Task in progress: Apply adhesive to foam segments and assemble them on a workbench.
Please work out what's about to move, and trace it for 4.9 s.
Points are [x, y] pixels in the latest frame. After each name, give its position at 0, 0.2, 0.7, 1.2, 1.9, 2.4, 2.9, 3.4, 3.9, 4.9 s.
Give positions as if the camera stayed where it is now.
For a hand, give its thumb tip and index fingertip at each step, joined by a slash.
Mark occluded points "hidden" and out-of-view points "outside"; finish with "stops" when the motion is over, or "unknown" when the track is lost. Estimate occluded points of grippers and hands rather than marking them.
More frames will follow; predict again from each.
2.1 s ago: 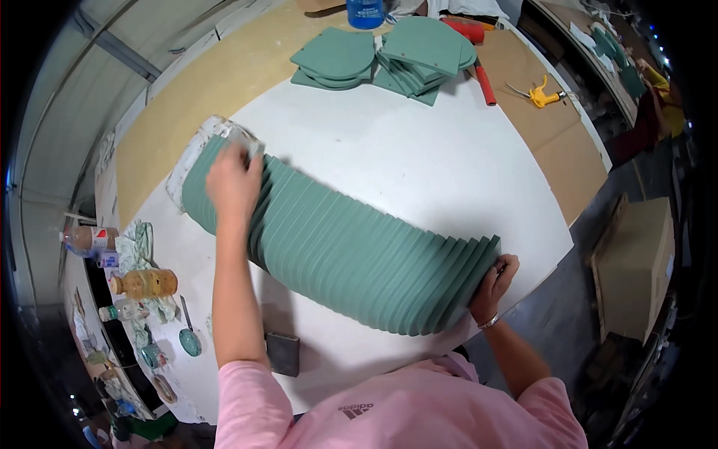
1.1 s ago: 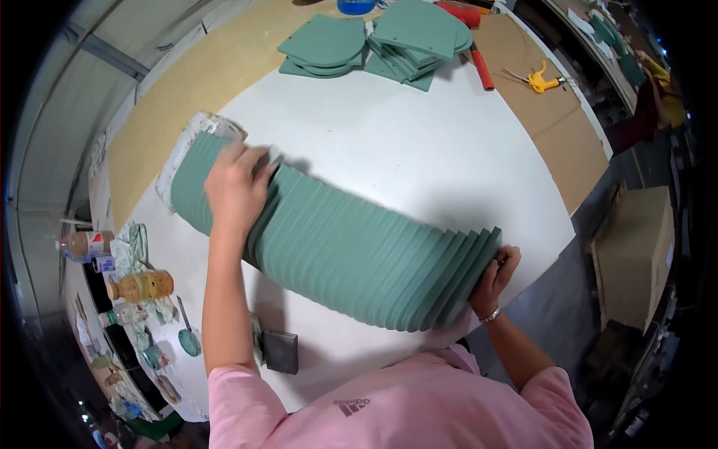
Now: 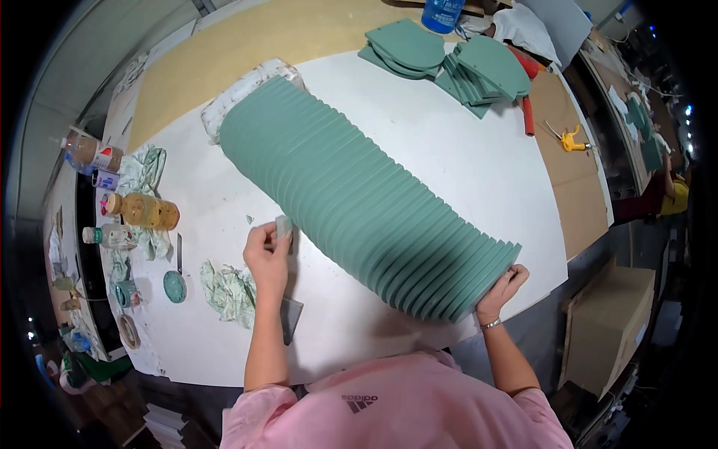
small green-stained applicator sponge: [284, 228] [284, 180] [311, 147] [282, 168] [301, 153] stops
left hand: [281, 231]/[276, 223] [284, 186]/[277, 176] [307, 153]/[301, 142] [275, 177]/[272, 165] [320, 284]/[318, 268] [383, 324]/[379, 304] [376, 318]/[368, 303] [382, 319]/[379, 306] [374, 317]/[373, 303] [389, 321]/[389, 307]
right hand: [506, 275]/[510, 267] [508, 270]/[509, 264] [506, 271]/[510, 266] [502, 276]/[507, 268] [480, 262]/[490, 260] [481, 258]/[492, 252] [474, 263]/[486, 257] [480, 260]/[492, 253] [478, 260]/[490, 253] [501, 260]/[510, 259]

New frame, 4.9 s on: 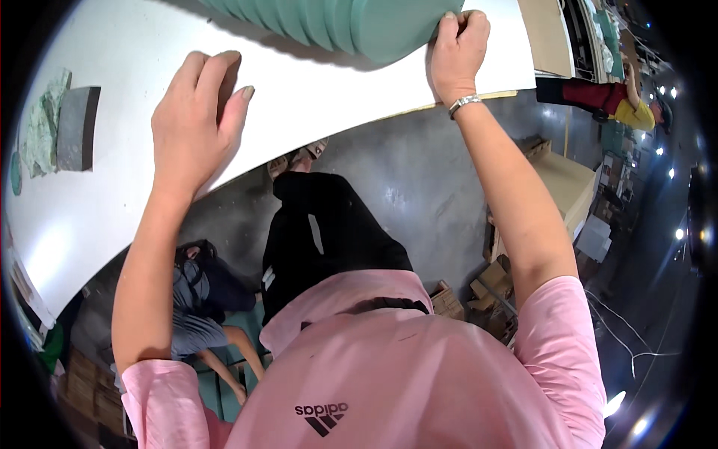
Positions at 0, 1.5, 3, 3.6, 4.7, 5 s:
left hand: [237, 89]/[235, 60] [242, 85]/[235, 60] [70, 186]/[59, 182] unknown
right hand: [442, 16]/[455, 22] [450, 16]/[459, 22] [436, 27]/outside [410, 18]/outside outside outside

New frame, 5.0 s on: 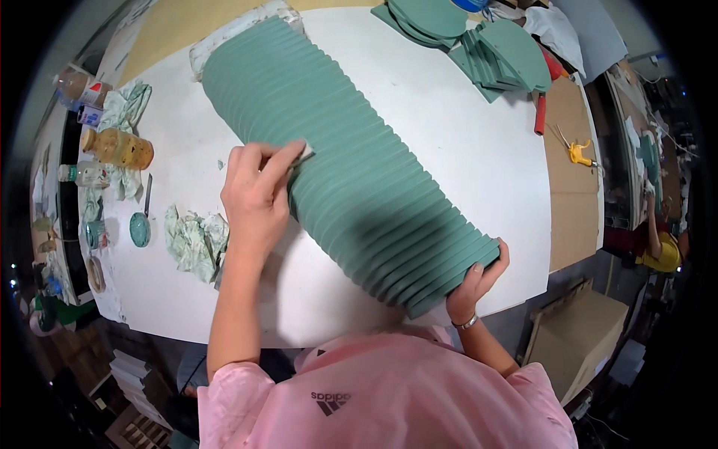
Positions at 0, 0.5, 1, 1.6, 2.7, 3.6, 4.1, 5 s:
small green-stained applicator sponge: [303, 153] [321, 103] [318, 113] [308, 66] [224, 98] [262, 66] [252, 79] [216, 100]
left hand: [274, 177]/[296, 146] [296, 113]/[327, 92] [306, 117]/[332, 102] [300, 77]/[308, 57] [210, 114]/[222, 87] [246, 65]/[266, 53] [232, 87]/[252, 67] [203, 111]/[216, 85]

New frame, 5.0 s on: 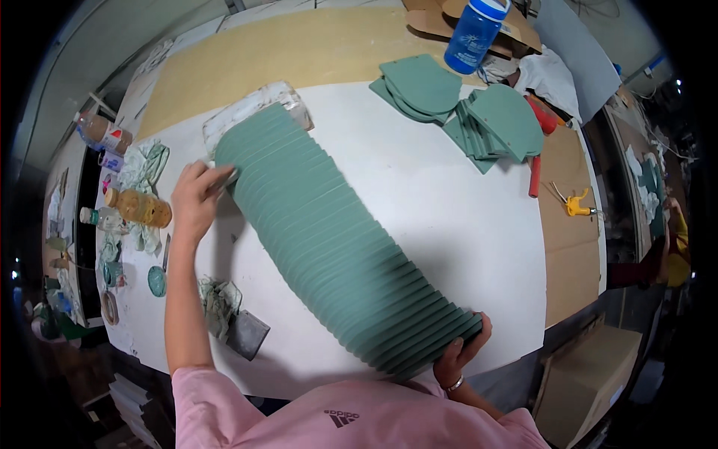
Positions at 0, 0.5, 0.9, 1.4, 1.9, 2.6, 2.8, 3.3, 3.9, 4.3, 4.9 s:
small green-stained applicator sponge: [229, 176] [278, 161] [275, 159] [224, 201] [250, 182] [249, 195] [253, 205] [247, 228] [267, 195] [265, 216] [258, 225]
left hand: [217, 189]/[228, 167] [262, 168]/[276, 155] [259, 165]/[276, 154] [215, 214]/[219, 192] [241, 196]/[245, 174] [240, 206]/[247, 184] [245, 217]/[250, 193] [240, 234]/[247, 214] [255, 208]/[267, 185] [261, 229]/[261, 207] [264, 235]/[249, 213]
right hand: [459, 339]/[482, 312] [463, 336]/[482, 311] [462, 338]/[483, 312] [462, 336]/[484, 311] [468, 332]/[491, 307] [467, 332]/[489, 307] [471, 331]/[490, 306] [469, 332]/[488, 306] [470, 330]/[490, 304] [471, 329]/[491, 304] [506, 277]/[510, 251]

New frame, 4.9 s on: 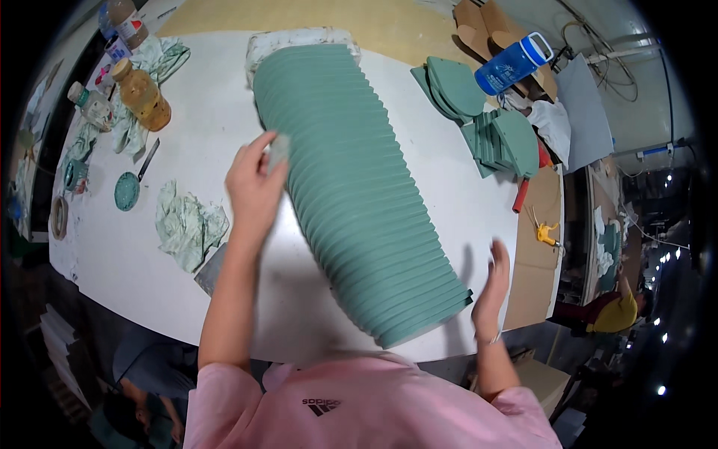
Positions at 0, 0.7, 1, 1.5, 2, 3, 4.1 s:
small green-stained applicator sponge: [278, 150] [289, 161] [278, 194] [270, 193] [272, 140] [268, 179] [274, 326]
left hand: [281, 163]/[273, 136] [295, 164]/[301, 142] [281, 198]/[280, 176] [271, 199]/[271, 180] [275, 154]/[266, 135] [264, 184]/[268, 158] [256, 331]/[273, 326]
right hand: [494, 264]/[496, 245] [396, 124]/[374, 137] [396, 122]/[372, 139] [411, 116]/[382, 136] [417, 115]/[379, 140] [414, 119]/[381, 143] [289, 341]/[276, 326]

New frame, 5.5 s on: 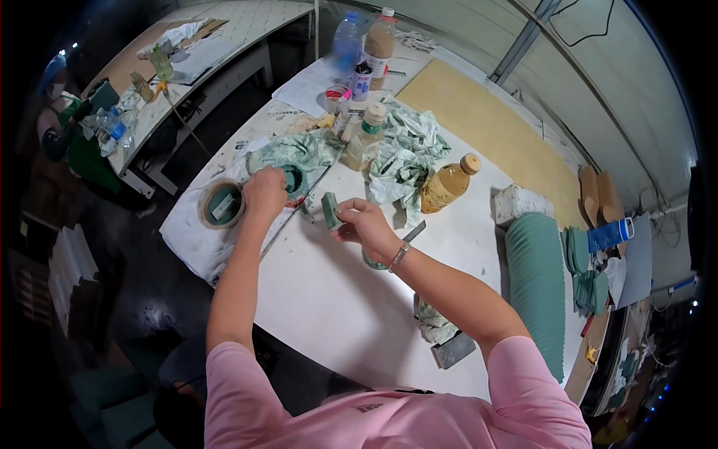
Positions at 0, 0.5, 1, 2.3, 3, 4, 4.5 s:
small green-stained applicator sponge: [331, 211] [307, 189] [313, 189] [301, 192] [318, 200] [485, 299] [505, 274]
small thin metal spatula blade: hidden [223, 205] [296, 197] [283, 191] [275, 187] hidden hidden
left hand: [278, 184]/[280, 184] [261, 196]/[262, 194] [283, 204]/[285, 204] [275, 204]/[276, 203] [269, 193]/[264, 195] [485, 307]/[482, 297] [501, 280]/[504, 269]
right hand: [338, 210]/[337, 211] [316, 187]/[312, 192] [322, 186]/[315, 188] [310, 190]/[306, 195] [330, 203]/[318, 202] [536, 404]/[545, 394] [546, 383]/[549, 373]

